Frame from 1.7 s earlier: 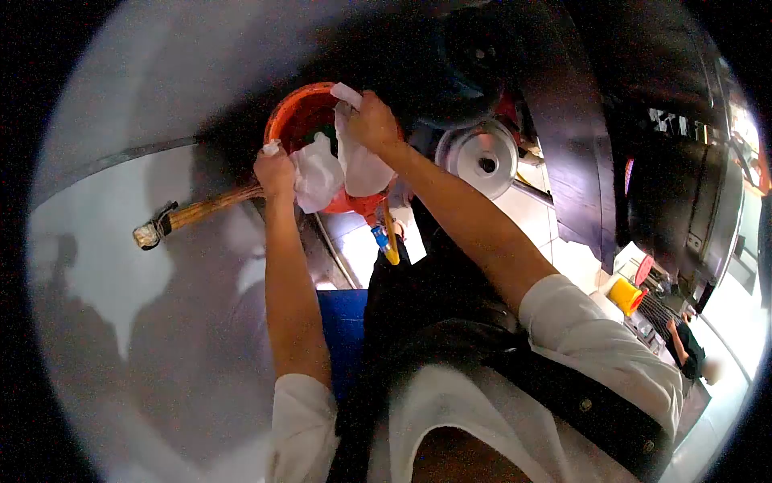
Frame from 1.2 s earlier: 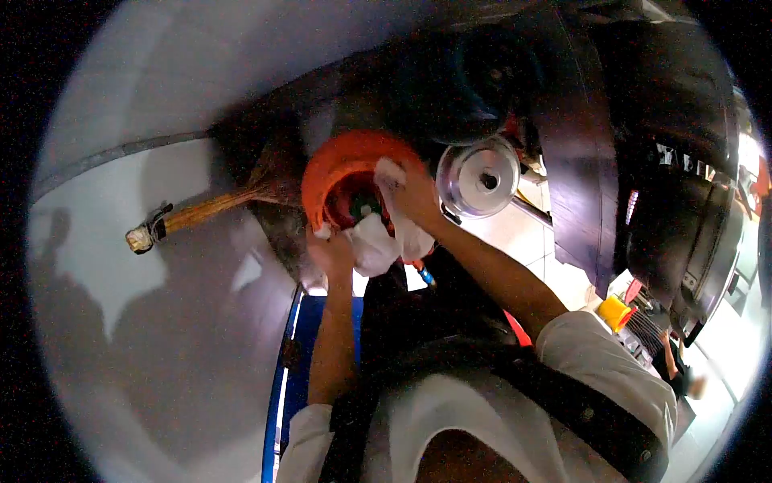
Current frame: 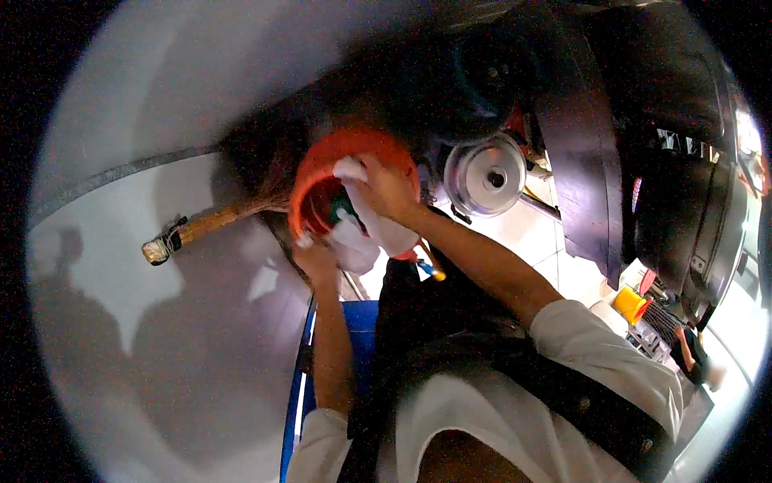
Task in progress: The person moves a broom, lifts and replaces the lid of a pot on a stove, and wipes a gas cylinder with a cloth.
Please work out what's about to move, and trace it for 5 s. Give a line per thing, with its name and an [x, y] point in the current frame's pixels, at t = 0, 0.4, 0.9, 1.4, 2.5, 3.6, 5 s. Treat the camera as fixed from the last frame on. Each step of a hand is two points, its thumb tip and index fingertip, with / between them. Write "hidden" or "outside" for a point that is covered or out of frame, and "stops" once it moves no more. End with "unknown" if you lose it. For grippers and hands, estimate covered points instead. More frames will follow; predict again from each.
orange gas cylinder: [350, 193] [346, 180] [329, 158] [335, 181] [323, 139] [351, 182] [329, 169]
crumpled white cloth: [352, 245] [365, 217] [319, 209] [339, 242] [317, 175] [378, 246] [341, 228]
long white cloth: [382, 222] [365, 172] [359, 188] [376, 223] [360, 160] [403, 216] [369, 204]
left hand: [314, 231]/[305, 232] [325, 225]/[319, 217] [278, 183]/[271, 180] [303, 218]/[286, 203] [282, 156]/[274, 153] [340, 235]/[319, 224] [306, 212]/[290, 205]
right hand: [353, 181]/[361, 157] [328, 157]/[331, 133] [336, 138]/[360, 126] [373, 184]/[382, 165] [341, 115]/[365, 107] [377, 184]/[387, 160] [355, 167]/[367, 143]

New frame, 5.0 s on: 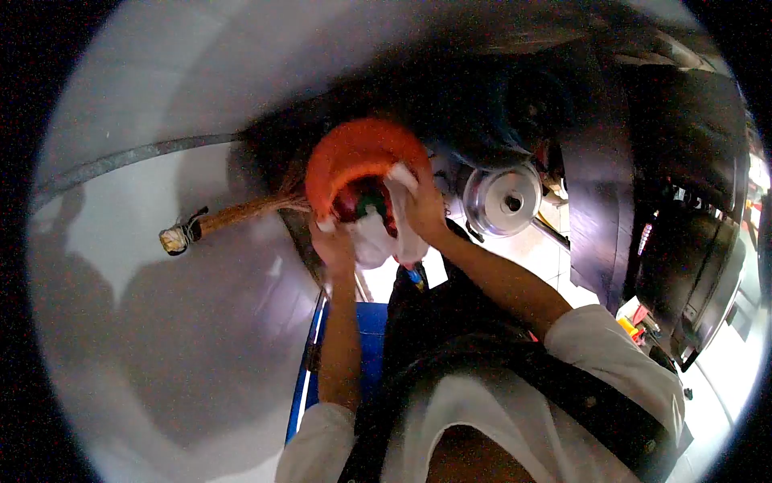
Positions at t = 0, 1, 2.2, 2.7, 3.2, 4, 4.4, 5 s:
orange gas cylinder: [367, 181] [367, 215] [375, 218] [362, 191] [381, 206] [369, 191] [386, 214] [386, 173]
crumpled white cloth: [369, 239] [367, 263] [369, 277] [356, 224] [383, 245] [349, 225] [390, 272] [389, 215]
long white cloth: [404, 223] [401, 247] [406, 265] [399, 217] [423, 230] [394, 231] [423, 251] [425, 186]
left hand: [336, 219]/[320, 210] [332, 244]/[319, 234] [340, 246]/[323, 233] [322, 202]/[314, 200] [339, 228]/[330, 220] [327, 184]/[321, 176] [347, 255]/[335, 246] [342, 203]/[333, 196]
right hand: [395, 186]/[408, 163] [379, 205]/[398, 185] [403, 227]/[415, 205] [382, 174]/[400, 162] [391, 185]/[405, 165] [398, 184]/[419, 174] [399, 213]/[406, 188] [389, 152]/[397, 132]

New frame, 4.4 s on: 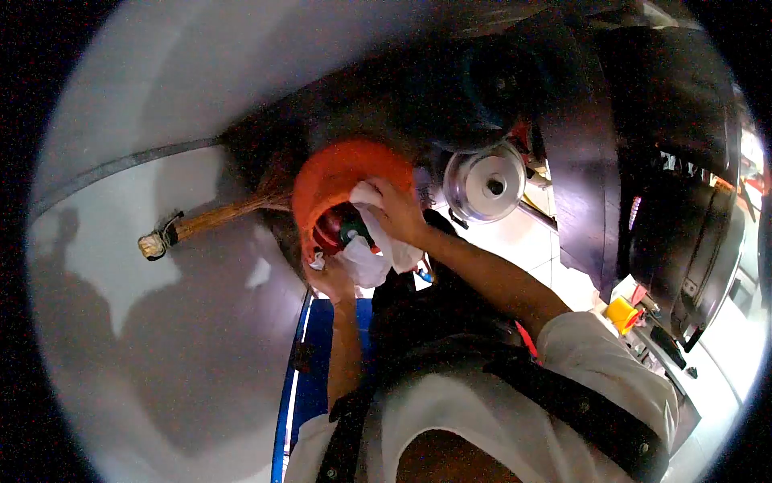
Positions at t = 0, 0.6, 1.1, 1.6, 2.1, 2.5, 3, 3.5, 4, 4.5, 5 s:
orange gas cylinder: [352, 203] [348, 161] [326, 160] [314, 157] [353, 176] [355, 185] [338, 170] [363, 190] [355, 176] [326, 169] [320, 163]
crumpled white cloth: [363, 263] [357, 204] [302, 211] [297, 200] [350, 226] [347, 236] [322, 205] [363, 240] [350, 231] [307, 225] [336, 196]
long white cloth: [391, 238] [385, 170] [343, 207] [340, 188] [391, 210] [388, 226] [367, 196] [398, 215] [394, 221] [347, 216] [337, 153]
left hand: [317, 248]/[306, 240] [309, 196]/[301, 190] [278, 178]/[267, 161] [266, 180]/[257, 172] [310, 206]/[297, 193] [314, 212]/[297, 199] [290, 183]/[284, 175] [325, 219]/[306, 212] [313, 205]/[292, 188] [278, 193]/[265, 180] [299, 209]/[287, 207]
right hand: [363, 201]/[368, 174] [344, 138]/[353, 118] [347, 162]/[366, 148] [323, 135]/[344, 125] [371, 165]/[383, 148] [379, 179]/[390, 160] [355, 145]/[376, 129] [365, 173]/[376, 147] [379, 175]/[396, 153] [344, 172]/[362, 156] [299, 136]/[307, 111]

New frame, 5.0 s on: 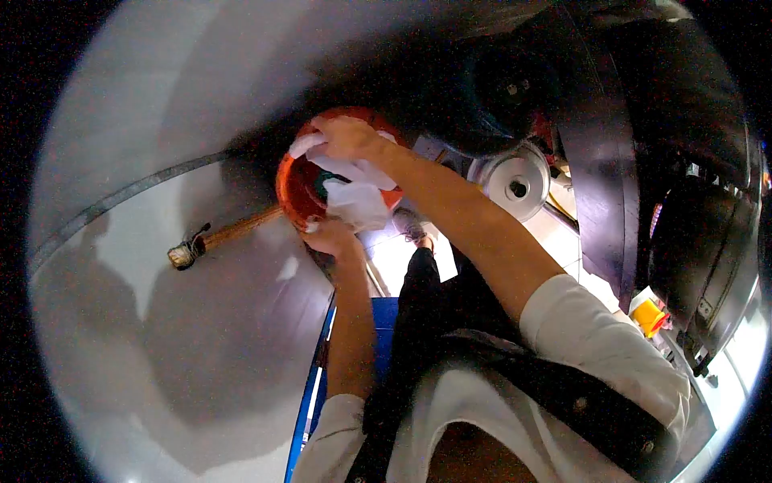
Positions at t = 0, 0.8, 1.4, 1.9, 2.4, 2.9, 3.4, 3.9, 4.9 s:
orange gas cylinder: [337, 175] [327, 167] [321, 175] [318, 169] [330, 175] [352, 194] [328, 166] [334, 180] [357, 196]
crumpled white cloth: [356, 204] [334, 215] [331, 212] [322, 204] [339, 215] [376, 244] [345, 194] [342, 216] [355, 248]
long white cloth: [350, 168] [361, 192] [359, 192] [356, 182] [365, 197] [404, 220] [361, 166] [370, 199] [387, 235]
left hand: [321, 218]/[310, 215] [294, 198]/[278, 190] [296, 202]/[278, 194] [281, 190]/[274, 184] [296, 201]/[282, 194] [334, 234]/[312, 222] [303, 200]/[287, 195] [299, 202]/[285, 196] [298, 229]/[296, 217]
right hand: [311, 155]/[319, 129] [333, 149]/[354, 129] [328, 151]/[350, 133] [321, 138]/[347, 125] [334, 155]/[360, 134] [367, 180]/[386, 155] [318, 136]/[338, 114] [337, 154]/[358, 136] [365, 190]/[385, 168]

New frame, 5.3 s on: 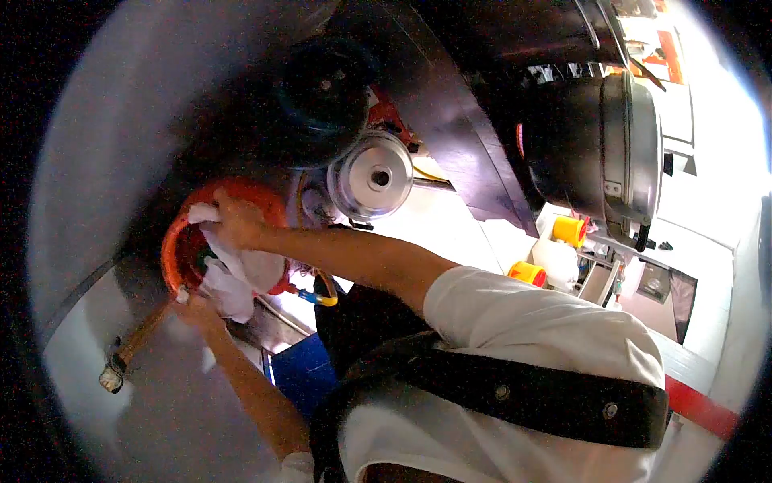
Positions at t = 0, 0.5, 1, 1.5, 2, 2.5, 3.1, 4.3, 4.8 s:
orange gas cylinder: [221, 242] [241, 246] [235, 246] [203, 239] [242, 251] [211, 240] [186, 243] [202, 262] [192, 258]
crumpled white cloth: [227, 292] [252, 303] [253, 310] [193, 285] [264, 307] [231, 278] [189, 281] [218, 319] [221, 308]
long white cloth: [250, 261] [272, 269] [267, 272] [216, 254] [274, 269] [250, 248] [211, 252] [245, 297] [228, 281]
left hand: [190, 293]/[174, 293] [208, 296]/[198, 298] [192, 297]/[186, 301] [158, 267]/[156, 277] [213, 300]/[206, 301] [190, 275]/[177, 277] [156, 269]/[149, 273] [184, 295]/[165, 282] [181, 302]/[167, 303]
right hand: [208, 231]/[220, 201] [234, 241]/[239, 212] [224, 239]/[231, 209] [188, 223]/[201, 193] [243, 241]/[241, 212] [213, 216]/[222, 188] [176, 215]/[194, 194] [236, 258]/[239, 235] [196, 251]/[197, 226]

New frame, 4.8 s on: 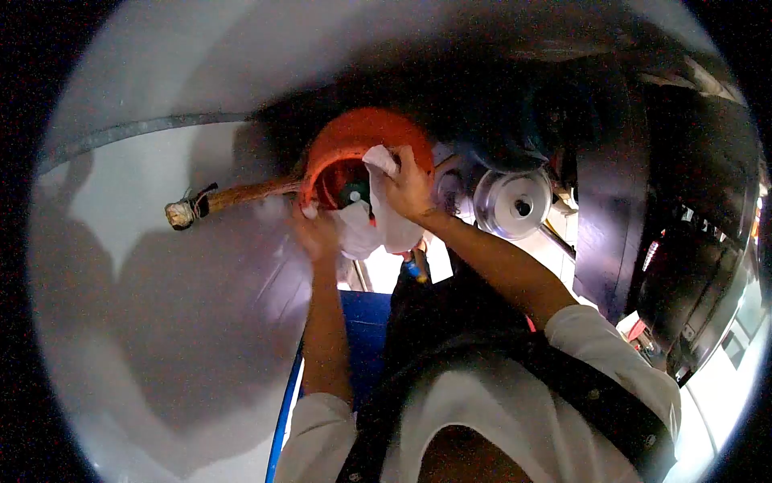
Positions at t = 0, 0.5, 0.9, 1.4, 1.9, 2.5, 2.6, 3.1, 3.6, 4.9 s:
orange gas cylinder: [364, 173] [366, 161] [376, 145] [388, 151] [393, 165] [389, 162] [393, 170] [375, 146] [395, 169] [375, 188]
crumpled white cloth: [355, 231] [379, 198] [368, 196] [364, 206] [369, 224] [356, 213] [363, 230] [337, 180] [365, 218] [373, 245]
long white cloth: [392, 215] [398, 163] [412, 167] [417, 190] [420, 213] [415, 210] [412, 221] [397, 171] [418, 205] [412, 233]
left hand: [319, 200]/[301, 191] [332, 204]/[319, 199] [320, 189]/[313, 181] [333, 179]/[321, 173] [335, 194]/[315, 186] [324, 183]/[303, 176] [333, 194]/[312, 186] [305, 156]/[286, 150] [341, 195]/[319, 183] [338, 213]/[320, 200]
right hand: [380, 171]/[394, 152] [358, 135]/[371, 113] [380, 129]/[389, 106] [392, 134]/[414, 109] [400, 156]/[422, 137] [399, 151]/[421, 130] [395, 158]/[417, 140] [386, 118]/[405, 105] [395, 151]/[414, 132] [401, 186]/[416, 171]

